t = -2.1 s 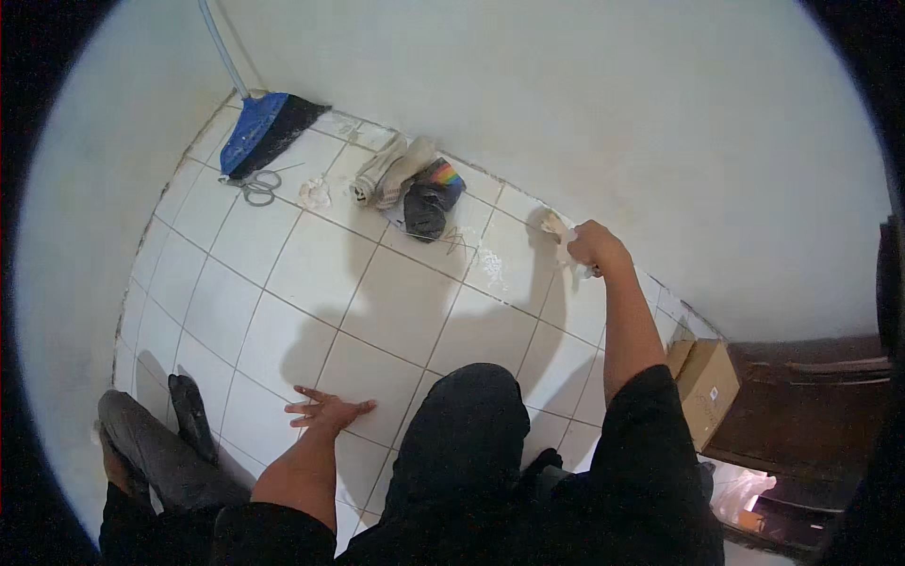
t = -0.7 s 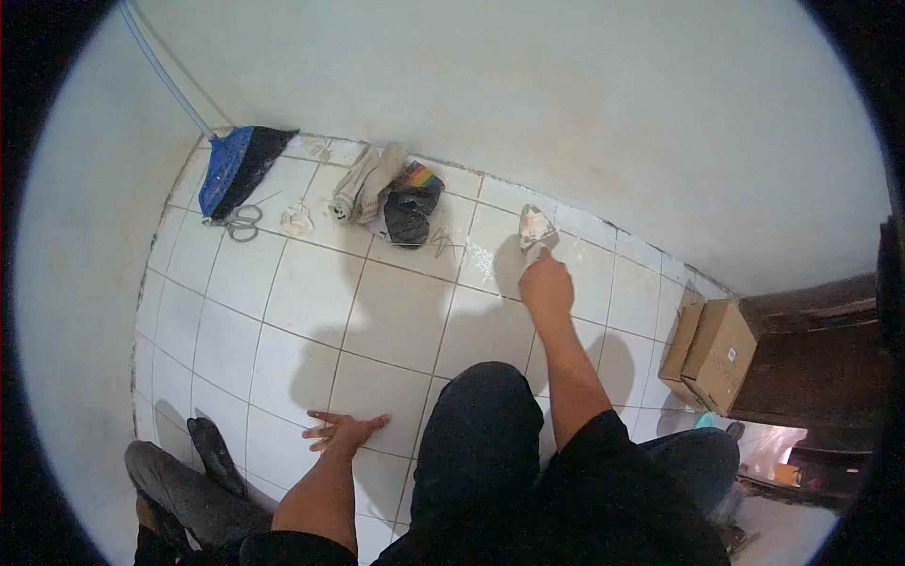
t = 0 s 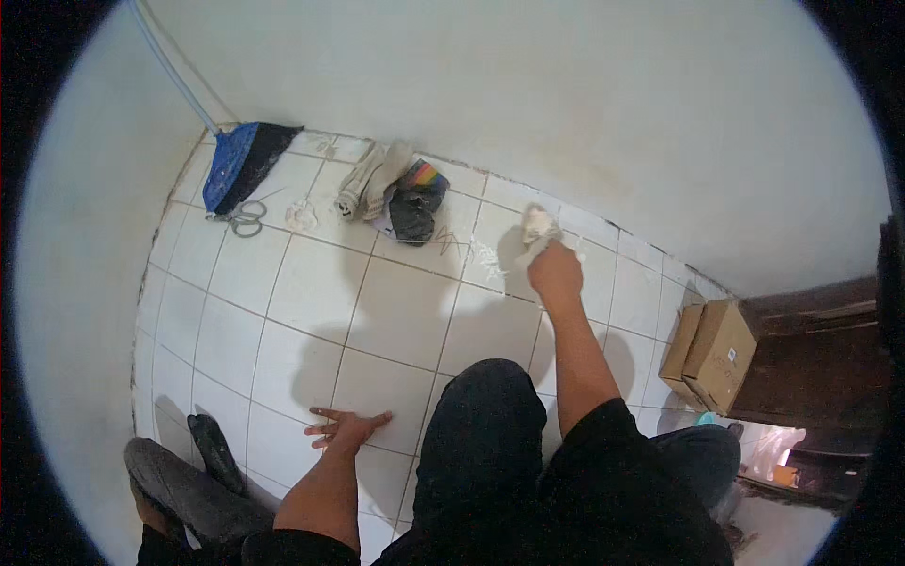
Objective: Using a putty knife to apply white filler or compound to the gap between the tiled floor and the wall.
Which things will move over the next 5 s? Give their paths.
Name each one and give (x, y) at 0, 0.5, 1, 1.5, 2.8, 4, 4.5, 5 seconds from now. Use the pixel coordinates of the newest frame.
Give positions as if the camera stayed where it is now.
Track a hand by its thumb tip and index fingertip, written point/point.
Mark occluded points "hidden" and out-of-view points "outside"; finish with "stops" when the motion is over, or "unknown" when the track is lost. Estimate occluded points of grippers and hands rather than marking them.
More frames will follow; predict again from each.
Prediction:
metal trowel with white filler and plastic-wrapped handle: (539, 233) (536, 227) (550, 227) (506, 224) (547, 237) (543, 239) (557, 254) (557, 256)
right hand: (540, 258)/(545, 256) (531, 248)/(536, 247) (538, 244)/(544, 246) (522, 248)/(527, 241) (551, 257)/(544, 259) (561, 263)/(555, 261) (575, 272)/(579, 273) (569, 273)/(576, 275)

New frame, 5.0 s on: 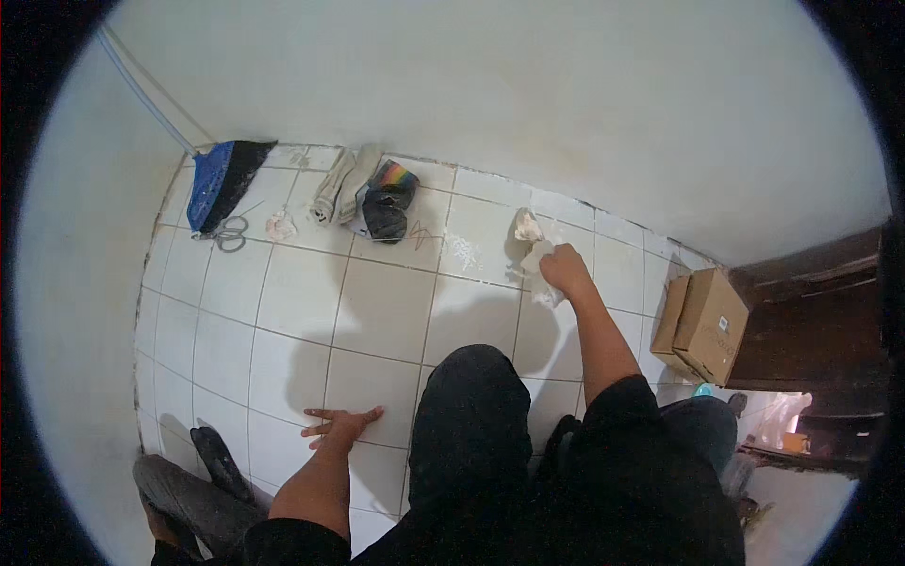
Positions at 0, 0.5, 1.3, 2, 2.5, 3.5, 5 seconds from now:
metal trowel with white filler and plastic-wrapped handle: (532, 239) (534, 229) (531, 233) (539, 215) (523, 229) (542, 241) (534, 222)
right hand: (545, 255)/(554, 256) (548, 251)/(555, 250) (546, 265)/(552, 250) (550, 241)/(552, 233) (538, 249)/(539, 241) (557, 270)/(572, 262) (533, 255)/(541, 240)

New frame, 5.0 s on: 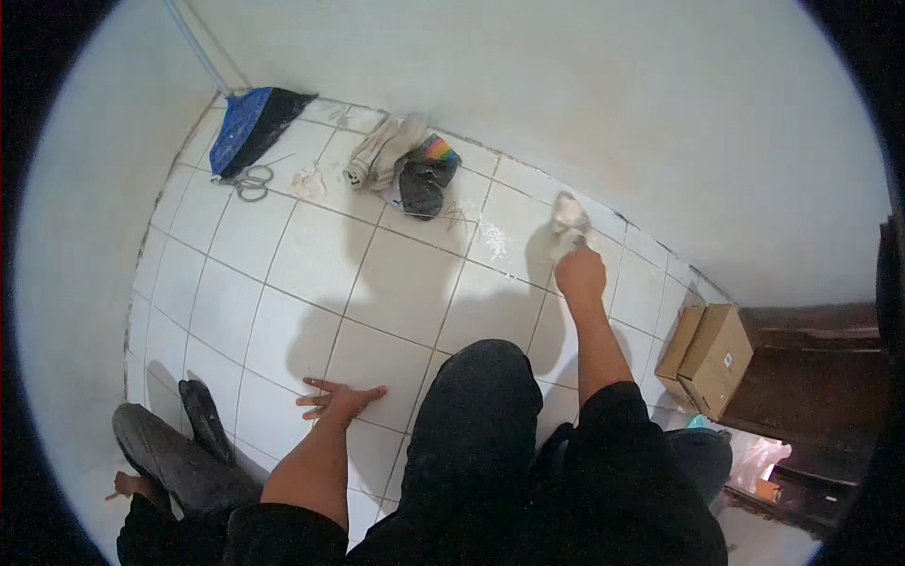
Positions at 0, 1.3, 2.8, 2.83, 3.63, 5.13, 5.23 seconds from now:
metal trowel with white filler and plastic-wrapped handle: (570, 226) (519, 198) (523, 206) (525, 207) (562, 222) (578, 240) (578, 240)
right hand: (564, 259)/(574, 246) (509, 233)/(522, 224) (537, 232)/(546, 217) (546, 237)/(554, 223) (563, 247)/(571, 240) (589, 262)/(591, 255) (591, 262)/(595, 253)

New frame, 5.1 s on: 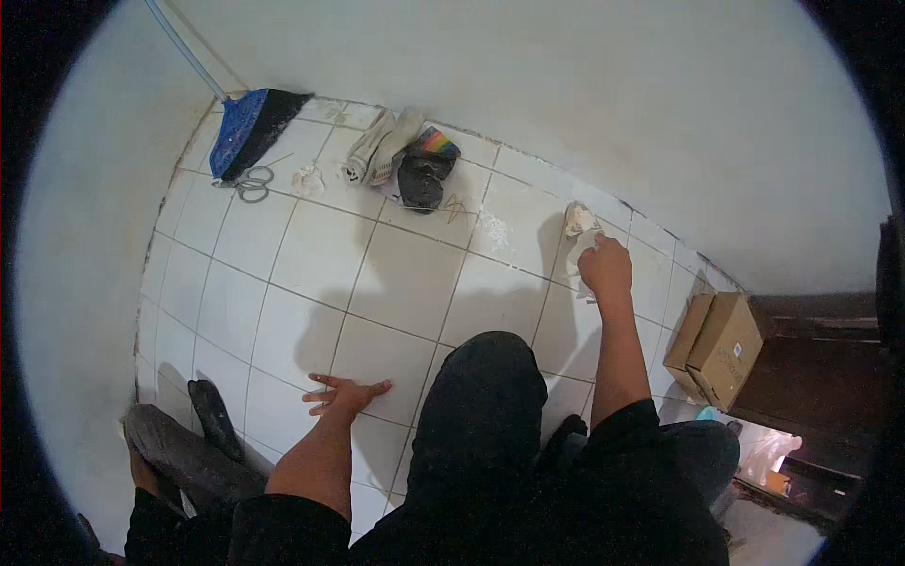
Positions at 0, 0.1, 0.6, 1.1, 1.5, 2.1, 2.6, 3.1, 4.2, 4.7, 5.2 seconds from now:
metal trowel with white filler and plastic-wrapped handle: (583, 229) (583, 229) (577, 230) (532, 212) (545, 218) (579, 224) (577, 219) (529, 197) (590, 209) (529, 187) (738, 210)
right hand: (594, 251)/(597, 244) (597, 251)/(601, 242) (594, 241)/(599, 233) (551, 224)/(554, 222) (569, 238)/(572, 227) (579, 255)/(588, 240) (573, 253)/(585, 234) (536, 238)/(546, 215) (586, 254)/(597, 235) (561, 242)/(552, 208) (726, 296)/(730, 270)

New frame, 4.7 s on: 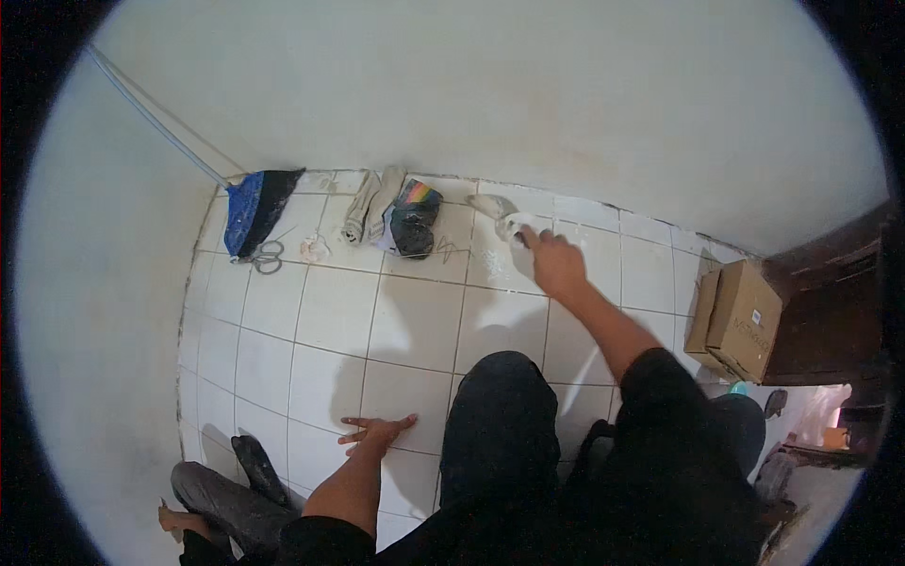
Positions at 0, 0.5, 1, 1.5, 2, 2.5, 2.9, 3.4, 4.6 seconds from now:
metal trowel with white filler and plastic-wrapped handle: (505, 215) (702, 176) (677, 157) (545, 224) (508, 230) (511, 265) (509, 276) (572, 287) (604, 262)
right hand: (546, 258)/(531, 229) (713, 266)/(712, 238) (688, 247)/(695, 216) (601, 246)/(587, 218) (539, 239)/(537, 218) (550, 295)/(554, 262) (570, 300)/(571, 267) (579, 343)/(599, 320) (606, 295)/(618, 284)

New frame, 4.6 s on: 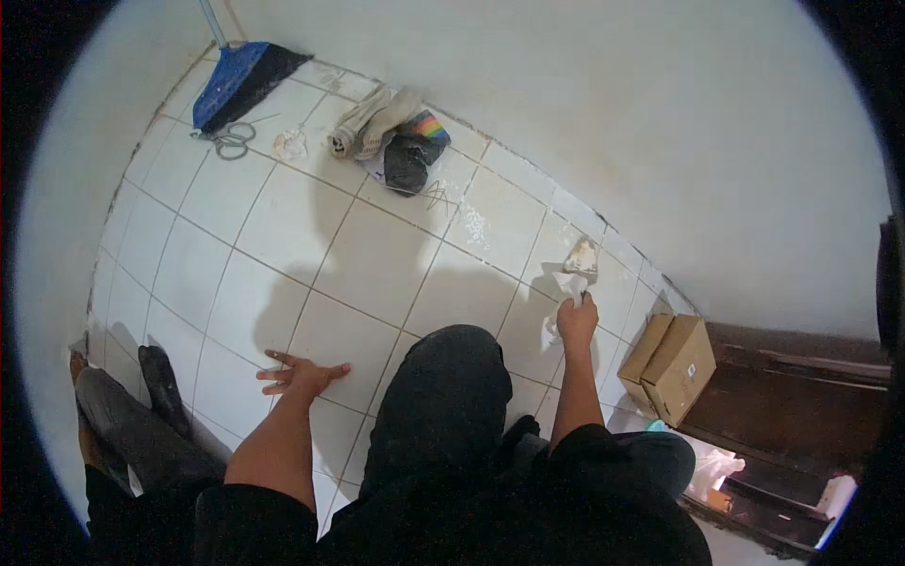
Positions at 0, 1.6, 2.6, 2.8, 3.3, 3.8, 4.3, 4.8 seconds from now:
metal trowel with white filler and plastic-wrapped handle: (580, 267) (584, 235) (582, 239) (586, 237) (580, 239) stops
right hand: (571, 299)/(584, 293) (579, 283)/(590, 276) stops

